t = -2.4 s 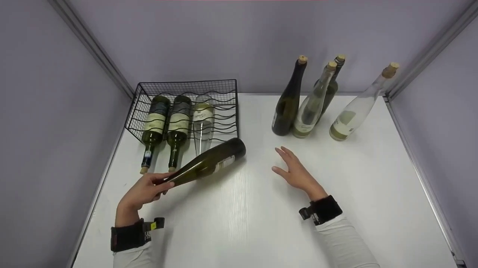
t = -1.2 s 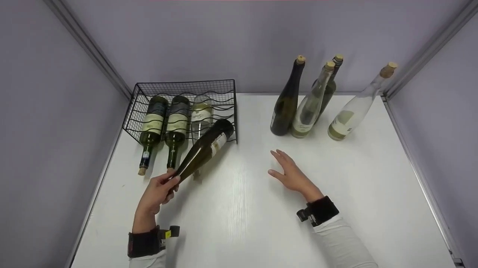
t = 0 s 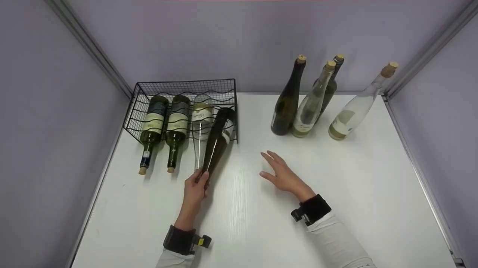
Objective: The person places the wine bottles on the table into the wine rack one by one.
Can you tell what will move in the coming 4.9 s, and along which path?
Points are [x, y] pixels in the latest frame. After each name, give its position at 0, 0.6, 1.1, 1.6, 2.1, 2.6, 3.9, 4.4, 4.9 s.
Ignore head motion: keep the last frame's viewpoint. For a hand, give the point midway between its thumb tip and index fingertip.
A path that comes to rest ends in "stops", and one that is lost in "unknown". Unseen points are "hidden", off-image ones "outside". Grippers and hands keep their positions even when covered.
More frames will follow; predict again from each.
dark olive slender wine bottle: [217, 143] [219, 139] [220, 134] [223, 130] stops
left hand: [204, 169] [212, 163] [215, 157] [220, 151] [221, 151] [223, 152] [225, 156] [223, 153] [222, 152]
right hand: [260, 163] [250, 166] [244, 170] unknown

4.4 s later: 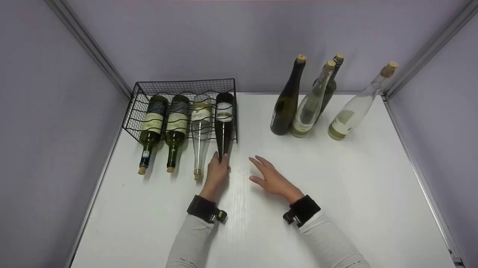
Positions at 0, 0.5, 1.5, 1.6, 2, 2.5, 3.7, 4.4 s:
left hand: [223, 153] [221, 152] [245, 153] [247, 151] [252, 150] [259, 151] [263, 149] [264, 150]

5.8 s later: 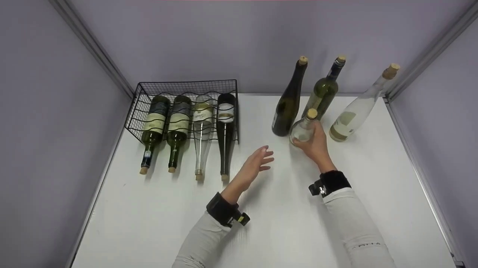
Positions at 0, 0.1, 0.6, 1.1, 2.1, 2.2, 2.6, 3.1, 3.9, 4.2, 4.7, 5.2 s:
clear wine bottle with pale label: [303, 128] [302, 131] [289, 145] [286, 151] [283, 158] [283, 158] [281, 159] [274, 159] [254, 149] [249, 143] [239, 131] [217, 123]
left hand: [266, 148] [266, 148] [267, 149] [267, 150] [275, 168] [275, 168] [271, 168] [262, 169] [240, 164] [236, 160] [227, 152] [209, 145]
right hand: [298, 131] [298, 132] [291, 141] [290, 147] [287, 153] [287, 154] [284, 155] [295, 146] [291, 145] [288, 145] [282, 144] [275, 144]

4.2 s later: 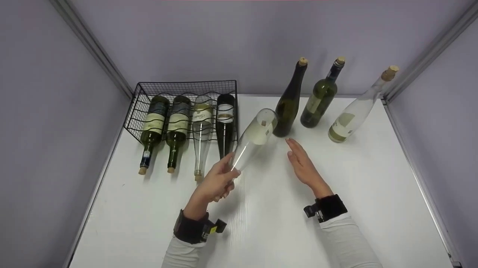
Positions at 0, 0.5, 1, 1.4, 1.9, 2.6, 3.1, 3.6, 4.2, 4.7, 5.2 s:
clear wine bottle with pale label: [249, 144] [239, 131] [217, 123] [201, 121] [182, 121] [159, 122] [150, 121] [145, 119] [143, 120] stops
left hand: [235, 161] [227, 152] [208, 145] [194, 142] [178, 142] [156, 141] [146, 140] [139, 137] [134, 140] stops
right hand: [287, 145] [282, 145] [275, 145] [273, 147] [272, 147] [264, 150] [259, 152] stops

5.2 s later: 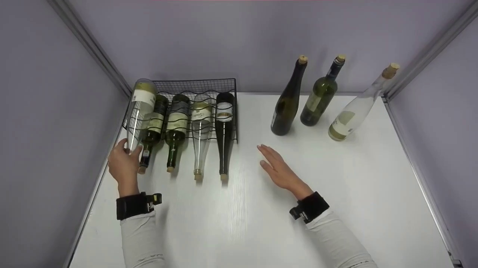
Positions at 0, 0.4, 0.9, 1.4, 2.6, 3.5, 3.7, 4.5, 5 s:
left hand: [130, 142] [132, 141] [131, 140] [133, 143] [127, 135] [162, 132] [176, 135] [221, 149] [238, 153]
right hand: [259, 153] [254, 154] [245, 154] [242, 156] unknown

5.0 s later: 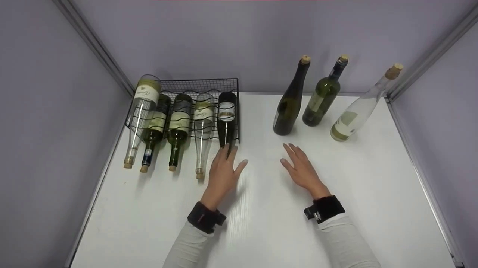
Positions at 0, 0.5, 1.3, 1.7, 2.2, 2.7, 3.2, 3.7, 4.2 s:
clear wine bottle with tall cork: [361, 109] [361, 109] [361, 109] [361, 109] [361, 109] [360, 110] [358, 111] [359, 114] [349, 120]
left hand: [240, 153] [252, 153] [270, 160] [277, 163] [279, 166] unknown
right hand: [282, 151] [294, 148] [335, 135] [350, 128] [362, 116] [361, 113] [356, 113] [351, 116] [342, 120]

